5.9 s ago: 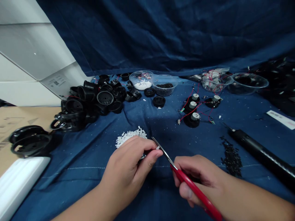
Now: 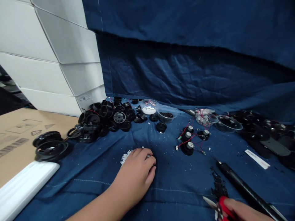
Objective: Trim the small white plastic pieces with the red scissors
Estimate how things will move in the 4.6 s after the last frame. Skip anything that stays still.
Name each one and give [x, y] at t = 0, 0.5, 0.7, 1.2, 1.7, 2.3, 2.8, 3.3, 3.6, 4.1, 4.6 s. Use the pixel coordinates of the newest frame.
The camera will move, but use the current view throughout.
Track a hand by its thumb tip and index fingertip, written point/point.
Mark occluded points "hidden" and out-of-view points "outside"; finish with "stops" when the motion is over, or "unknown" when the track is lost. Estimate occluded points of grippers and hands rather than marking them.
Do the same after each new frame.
red-handled scissors: hidden hidden hidden [220, 212] [225, 209] [182, 167] [188, 168] [187, 175] [187, 174] [185, 178] [181, 191]
small white plastic piece: hidden hidden hidden hidden [213, 207] [173, 172] hidden hidden hidden [170, 174] [165, 168]
left hand: [152, 165]/[155, 167] [152, 165]/[154, 167] [152, 164]/[154, 166] [153, 164]/[155, 166] [154, 164]/[156, 165] [163, 174]/[167, 170] [175, 191]/[174, 183] [172, 187]/[175, 190] [170, 187]/[178, 185] [167, 177]/[172, 177] [161, 172]/[167, 173]

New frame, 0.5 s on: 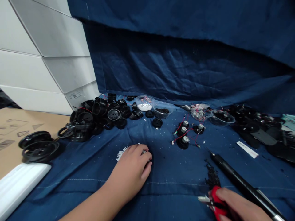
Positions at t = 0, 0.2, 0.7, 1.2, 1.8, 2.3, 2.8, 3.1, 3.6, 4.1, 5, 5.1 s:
red-handled scissors: hidden hidden [214, 201] [217, 198] [178, 162] [183, 162] [182, 169] [182, 168] [180, 172] [176, 185] [177, 189] [177, 190]
small white plastic piece: hidden hidden hidden [207, 197] [169, 167] hidden hidden hidden [166, 169] [160, 164] stops
left hand: [148, 162]/[151, 163] [148, 161]/[151, 163] [149, 160]/[151, 162] [150, 161]/[152, 162] [158, 170]/[162, 166] [171, 185]/[169, 177] [168, 181]/[171, 184] [165, 181]/[173, 179] [162, 172]/[167, 172] [156, 167]/[162, 169] stops

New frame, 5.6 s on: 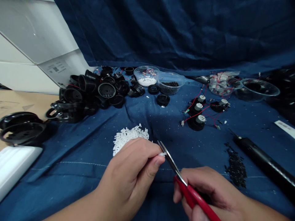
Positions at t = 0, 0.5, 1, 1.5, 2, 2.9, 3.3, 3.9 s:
red-handled scissors: [187, 188] [188, 188] [185, 157] [189, 154] [189, 155] [188, 155] [192, 160] [200, 161]
small white plastic piece: hidden hidden [165, 155] [168, 160] [169, 160] [164, 160] [158, 147] [170, 166]
left hand: [158, 158]/[163, 166] [157, 157]/[162, 163] [146, 143]/[145, 146] [164, 160]/[166, 163] [166, 159]/[168, 161] [161, 158]/[163, 159] [151, 149]/[155, 148] [162, 164]/[169, 167]
right hand: [184, 206]/[175, 205] [185, 205]/[177, 204] [180, 164]/[176, 148] [177, 160]/[178, 149] [178, 161]/[178, 150] [177, 162]/[176, 151] [176, 174]/[175, 159] [188, 181]/[177, 160]

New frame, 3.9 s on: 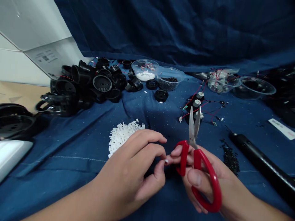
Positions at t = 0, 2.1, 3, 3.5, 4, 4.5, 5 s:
red-handled scissors: [196, 157] [179, 181] [180, 179] [179, 177] [179, 178] stops
small white plastic piece: [166, 161] [157, 148] [158, 147] [158, 145] [159, 145] stops
left hand: [158, 159]/[166, 162] [153, 150]/[158, 151] [152, 150]/[159, 151] [153, 149]/[159, 150] [155, 149]/[159, 150] [156, 149]/[159, 150] [156, 150]/[159, 152]
right hand: [184, 176]/[174, 155] [176, 207]/[172, 200] [177, 203]/[173, 199] [166, 203]/[182, 197] [171, 200]/[172, 194] [166, 197]/[173, 193] [166, 201]/[176, 195]

